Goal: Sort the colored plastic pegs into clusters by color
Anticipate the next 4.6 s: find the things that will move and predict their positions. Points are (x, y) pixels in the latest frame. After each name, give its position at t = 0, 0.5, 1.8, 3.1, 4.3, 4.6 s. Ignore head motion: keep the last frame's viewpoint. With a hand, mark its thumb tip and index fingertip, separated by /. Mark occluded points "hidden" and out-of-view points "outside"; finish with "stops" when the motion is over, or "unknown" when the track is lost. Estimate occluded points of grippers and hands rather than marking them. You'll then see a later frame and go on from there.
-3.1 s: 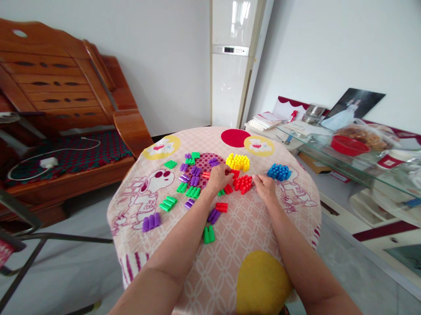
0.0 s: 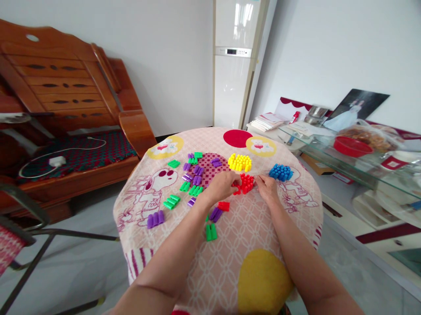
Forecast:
purple peg block: (216, 162) (216, 162) (217, 166) (275, 176) (286, 187) (286, 187)
purple peg block: (198, 171) (198, 171) (198, 171) hidden (213, 161) (243, 172)
purple peg block: (212, 187) (212, 187) (212, 187) (212, 187) (212, 187) (221, 188)
left hand: (235, 188)/(239, 188) (229, 194)/(231, 193) (219, 171)/(221, 172) (222, 168)/(225, 166) (224, 169)/(222, 163) (248, 179)/(244, 171)
right hand: (255, 176)/(256, 185) (255, 176)/(256, 186) (256, 176)/(257, 185) (276, 176)/(276, 176) (259, 179)/(256, 182) (253, 179)/(249, 171)

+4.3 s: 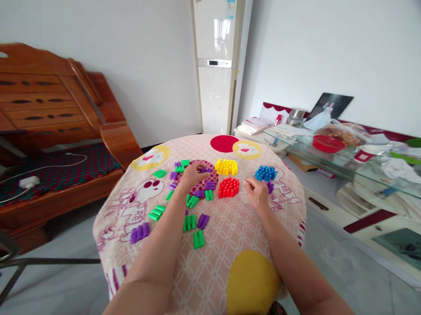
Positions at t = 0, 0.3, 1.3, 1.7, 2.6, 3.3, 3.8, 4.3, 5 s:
purple peg block: (200, 168) (229, 177) (271, 189) hidden hidden hidden hidden hidden hidden
purple peg block: (200, 193) (208, 194) (241, 195) (237, 185) (269, 185) (269, 189) (269, 189) hidden hidden
green peg block: (209, 195) (209, 195) (209, 195) (209, 195) (209, 195) (207, 194) (214, 196) (273, 192) (273, 193)
left hand: (210, 175)/(208, 169) (232, 183)/(228, 175) (242, 193)/(243, 192) (239, 187)/(239, 181) (211, 171)/(212, 168) (201, 181)/(203, 180) (203, 183)/(207, 181) (204, 182)/(206, 181) (175, 176)/(176, 173)
right hand: (244, 182)/(243, 184) (236, 183)/(233, 175) (279, 182)/(277, 185) (250, 183)/(248, 186) (269, 182)/(269, 183) (212, 199)/(207, 196) (218, 195)/(214, 198) (279, 193)/(271, 190) (221, 205)/(219, 210)

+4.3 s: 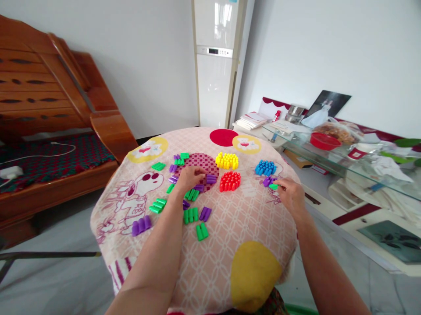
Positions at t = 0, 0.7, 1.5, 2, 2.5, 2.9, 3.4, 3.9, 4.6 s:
green peg block: hidden hidden (237, 189) (281, 185) stops
green three-peg block: (180, 163) (180, 163) (180, 163) (180, 163) (180, 163) (184, 156) (193, 173) (235, 192) (272, 189)
left hand: (204, 175)/(206, 175) (174, 169)/(176, 166) (177, 168)/(178, 166) (178, 168)/(180, 167) (168, 168)/(170, 165) (183, 157)/(181, 149) (190, 177)/(194, 171) (225, 196)/(231, 187) (228, 195)/(232, 189)
right hand: (279, 187)/(271, 184) (224, 198)/(221, 203) (239, 188)/(238, 192) (282, 179)/(283, 184) (269, 186)/(268, 197) (249, 199)/(252, 209) (249, 199)/(252, 210) (242, 197)/(240, 203) (272, 194)/(269, 194)

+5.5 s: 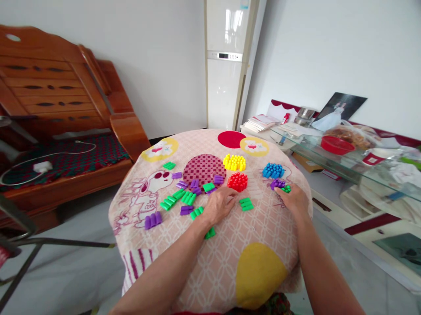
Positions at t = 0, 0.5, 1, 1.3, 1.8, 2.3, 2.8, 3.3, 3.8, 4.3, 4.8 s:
green peg block: (287, 188) (259, 200) (245, 202) stops
purple peg block: (218, 179) (220, 179) (231, 183) (242, 192) (277, 190) (279, 189) (279, 189) (279, 189) hidden hidden hidden
purple peg block: (209, 187) (209, 187) (209, 187) (209, 187) (209, 187) (209, 187) (209, 187) (217, 186) (242, 207) (291, 188) (283, 186)
left hand: (236, 199)/(240, 198) (218, 181)/(221, 171) (233, 189)/(231, 178) (244, 200)/(244, 187) (231, 188)/(233, 180) (211, 178)/(215, 172) (208, 190)/(213, 180) (216, 186)/(217, 183) (242, 206)/(237, 203) (228, 186)/(226, 187) (214, 179)/(213, 179)
right hand: (276, 187)/(285, 187) (255, 202)/(256, 199) (247, 194)/(243, 196) (248, 195)/(244, 197) (284, 195)/(280, 190) (288, 192)/(286, 186) (274, 201)/(271, 199) (276, 201)/(273, 200) (236, 211)/(233, 200) (289, 188)/(291, 186) (285, 184)/(285, 184)

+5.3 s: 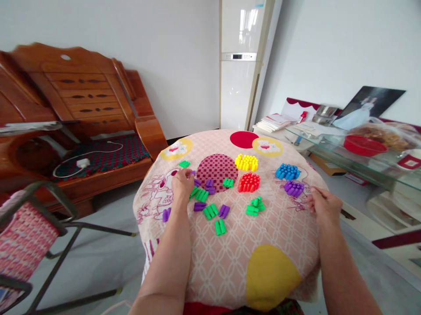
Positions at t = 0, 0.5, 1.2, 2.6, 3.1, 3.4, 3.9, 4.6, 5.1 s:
purple peg block: (210, 183) (210, 182) (238, 187) (294, 194) hidden hidden hidden hidden hidden
purple peg block: (197, 183) (197, 183) (197, 183) (197, 183) (210, 179) (251, 196) (305, 197) (298, 195) hidden
left hand: (191, 176)/(192, 173) (207, 179)/(210, 175) (239, 189)/(238, 185) (196, 175)/(198, 174) (209, 182)/(210, 179) (246, 196)/(239, 194) (232, 183)/(231, 181) (189, 173)/(190, 172) (189, 175)/(192, 168)
right hand: (309, 186)/(309, 187) (299, 199)/(297, 197) (276, 204)/(273, 202) (302, 199)/(301, 195) (286, 204)/(284, 200) (254, 205)/(250, 196) (310, 193)/(307, 194) (302, 194)/(300, 195) (282, 206)/(281, 211)

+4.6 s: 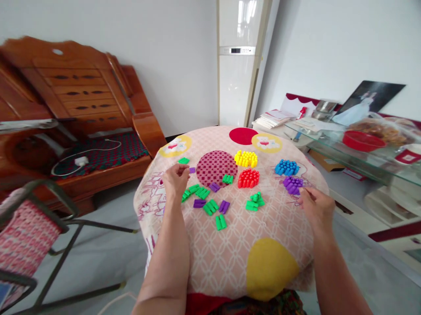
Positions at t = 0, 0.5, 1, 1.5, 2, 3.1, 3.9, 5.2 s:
purple peg block: (192, 170) (190, 171) (219, 172) (260, 200) (289, 193) (292, 189) hidden hidden
purple two-peg block: (224, 207) (224, 207) (224, 207) (224, 207) (224, 207) (224, 206) (295, 191) (296, 191)
purple two-peg block: (199, 203) (199, 203) (199, 203) (199, 203) (199, 203) (199, 203) (199, 203) (238, 209)
left hand: (189, 170)/(190, 168) (188, 172)/(191, 165) (219, 176)/(219, 166) (258, 207)/(263, 199) (239, 182)/(236, 176) (199, 170)/(199, 167) (199, 170)/(199, 167) (235, 212)/(235, 208)
right hand: (301, 189)/(298, 190) (281, 201)/(280, 205) (282, 200)/(277, 201) (261, 205)/(255, 196) (292, 190)/(289, 191) (223, 214)/(225, 211) (294, 191)/(289, 191) (249, 215)/(244, 211)

